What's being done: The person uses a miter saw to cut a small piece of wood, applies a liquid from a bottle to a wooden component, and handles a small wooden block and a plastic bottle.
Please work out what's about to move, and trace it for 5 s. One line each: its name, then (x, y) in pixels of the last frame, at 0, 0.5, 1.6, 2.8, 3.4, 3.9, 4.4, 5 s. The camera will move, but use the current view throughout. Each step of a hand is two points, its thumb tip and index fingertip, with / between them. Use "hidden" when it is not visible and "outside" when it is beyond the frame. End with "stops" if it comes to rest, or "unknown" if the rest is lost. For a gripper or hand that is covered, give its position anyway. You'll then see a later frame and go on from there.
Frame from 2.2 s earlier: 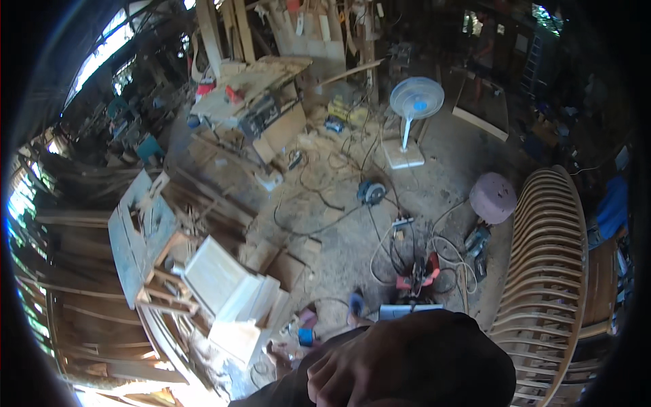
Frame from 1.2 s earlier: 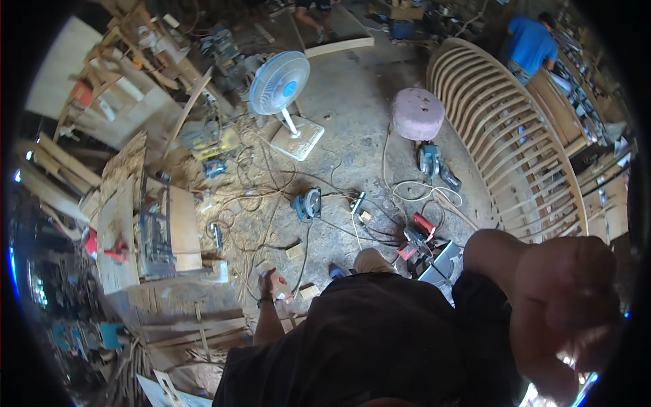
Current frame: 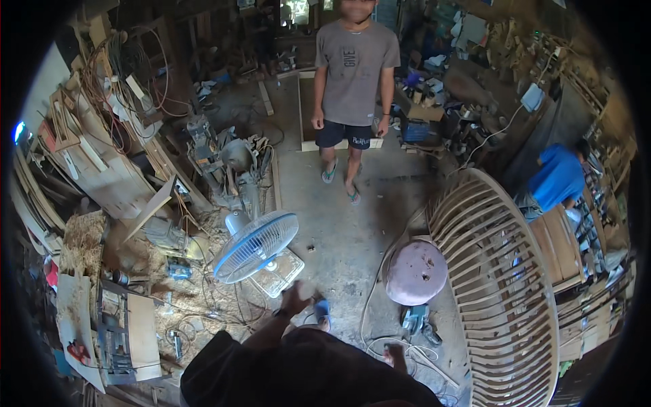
clear plastic bottle with red label: (304, 296) (332, 227) (325, 164) (334, 117) (346, 92) (355, 75) (360, 93) (367, 94)
roll of tape: hidden hidden hidden (378, 107) (378, 107) (380, 108) (376, 105) (345, 94)
left hand: (313, 300)/(304, 280) (338, 232)/(334, 216) (328, 157)/(318, 148) (335, 113)/(323, 108) (334, 121)/(326, 123) (350, 74)/(346, 72) (352, 92)/(348, 92) (356, 90)/(352, 92)
right hand: (385, 345)/(388, 343) (381, 304)/(381, 307) (417, 208)/(418, 209) (391, 123)/(392, 124) (369, 102)/(369, 105) (376, 103)/(376, 104) (371, 100)/(370, 99) (348, 81)/(350, 86)

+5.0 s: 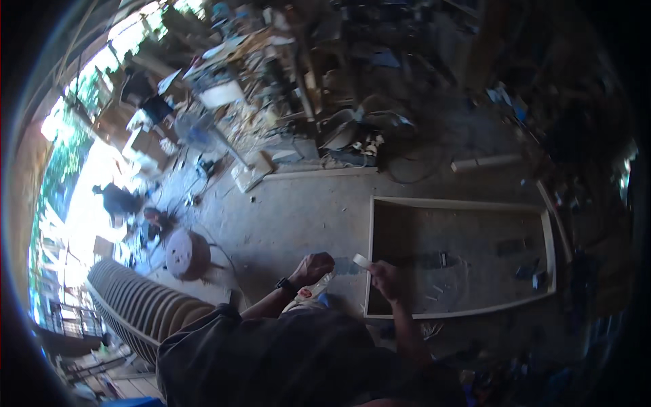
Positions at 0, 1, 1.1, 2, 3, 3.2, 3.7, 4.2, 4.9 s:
clear plastic bottle with red label: (310, 291) (221, 220) (216, 216) (167, 181) (149, 158) (154, 160) (141, 169) (157, 161) (149, 149)
roll of tape: (362, 263) (233, 181) (222, 172) (183, 168) (159, 150) (162, 152) (147, 164) (162, 155) (151, 143)
left hand: (330, 270)/(332, 264) (218, 191)/(218, 195) (206, 193)/(207, 197) (153, 189)/(156, 188) (132, 204)/(133, 202) (126, 195)/(127, 194) (140, 218)/(143, 219) (146, 219)/(147, 221) (134, 197)/(136, 197)
right hand: (372, 265)/(372, 275) (222, 171)/(228, 174) (212, 162)/(217, 165) (172, 168)/(174, 167) (152, 154)/(155, 150) (154, 157)/(158, 152) (140, 167)/(144, 163) (154, 160)/(159, 155) (146, 151)/(148, 148)

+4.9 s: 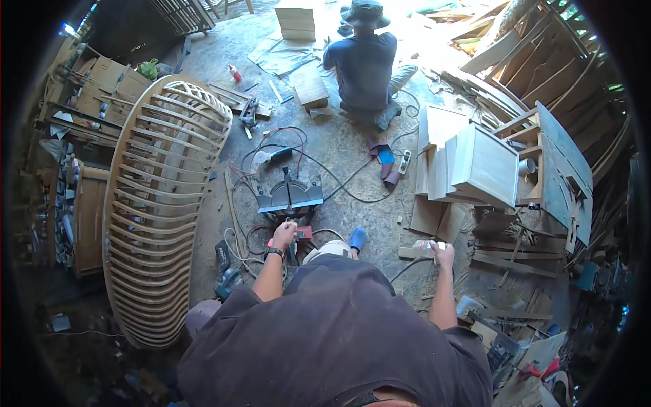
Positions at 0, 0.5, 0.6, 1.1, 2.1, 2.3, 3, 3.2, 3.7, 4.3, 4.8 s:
clear plastic bottle with red label: (423, 248) (404, 188) (408, 190) (407, 146) (316, 62) (309, 55) (277, 51) (272, 50) (246, 62) (229, 107) (238, 126)
roll of tape: (440, 246) (416, 180) (421, 181) (416, 135) (323, 53) (318, 47) (284, 44) (277, 45) (245, 53) (219, 117) (218, 129)
left hand: (284, 226)/(286, 229) (293, 222)/(294, 225) (294, 213)/(295, 216) (280, 149)/(283, 152) (260, 155)/(265, 159) (260, 192)/(265, 193) (230, 141)/(234, 148) (202, 116)/(206, 123) (240, 105)/(245, 112) (301, 112)/(300, 114) (309, 134)/(310, 135)
right hand: (424, 236)/(431, 240) (405, 184)/(418, 184) (410, 179)/(423, 180) (404, 135)/(417, 139) (317, 58)/(328, 55) (310, 52)/(321, 49) (276, 48)/(287, 45) (272, 48)/(281, 45) (243, 59)/(245, 55) (221, 105)/(213, 111) (229, 128)/(220, 132)

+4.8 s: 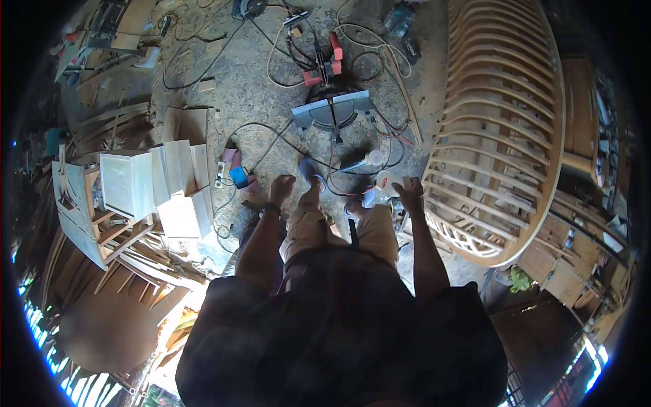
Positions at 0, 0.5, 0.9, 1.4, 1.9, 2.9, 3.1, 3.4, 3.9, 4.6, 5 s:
clear plastic bottle with red label: (381, 188) (366, 149) (376, 132) stops
roll of tape: (407, 184) (369, 139) (369, 81) (369, 102) (368, 123) hidden hidden hidden (363, 87) (360, 122) hidden
red and black miter saw: (330, 94) (330, 94) (330, 94) (336, 108) (351, 121) (344, 111) (344, 112) (347, 112) (354, 115) (346, 120) (341, 124)
left hand: (293, 180)/(293, 179) (299, 119)/(296, 118) (309, 119)/(304, 114) (311, 130)/(308, 126) (337, 114)/(338, 106) (336, 128)/(330, 113) (336, 128)/(326, 111) (337, 127)/(327, 110) (332, 116)/(320, 101) (326, 94)/(322, 86) (324, 95)/(322, 92)
right hand: (392, 184)/(405, 180) (365, 147)/(373, 139) (371, 76)/(373, 72) (341, 65)/(345, 63) (352, 136)/(360, 120) (325, 82)/(324, 80) (326, 81)/(325, 79) (329, 78)/(327, 76) (348, 85)/(346, 83) (358, 116)/(356, 113) (336, 95)/(334, 90)

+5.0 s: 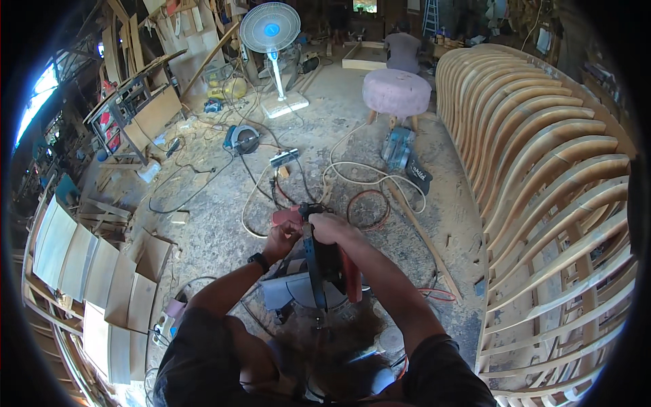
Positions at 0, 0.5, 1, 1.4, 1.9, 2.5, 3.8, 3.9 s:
clear plastic bottle with red label: (392, 288) (392, 288) (392, 288) (392, 288) (392, 288) (392, 288) (388, 238) (386, 237)
red and black miter saw: (318, 265) (320, 268) (317, 268) (319, 268) (333, 268) stops
left hand: (301, 232)/(298, 229) (302, 230)/(301, 232) (300, 229)/(302, 232) (302, 237)/(302, 235) (291, 240)/(292, 241) (244, 288)/(244, 287) (360, 251)/(363, 247) (363, 252)/(365, 248)
right hand: (318, 228)/(316, 223) (321, 226)/(320, 225) (324, 226)/(321, 228) (331, 201)/(330, 204) (416, 249)/(416, 246) (405, 273)/(403, 269) (399, 252)/(397, 225) (395, 247)/(395, 218)

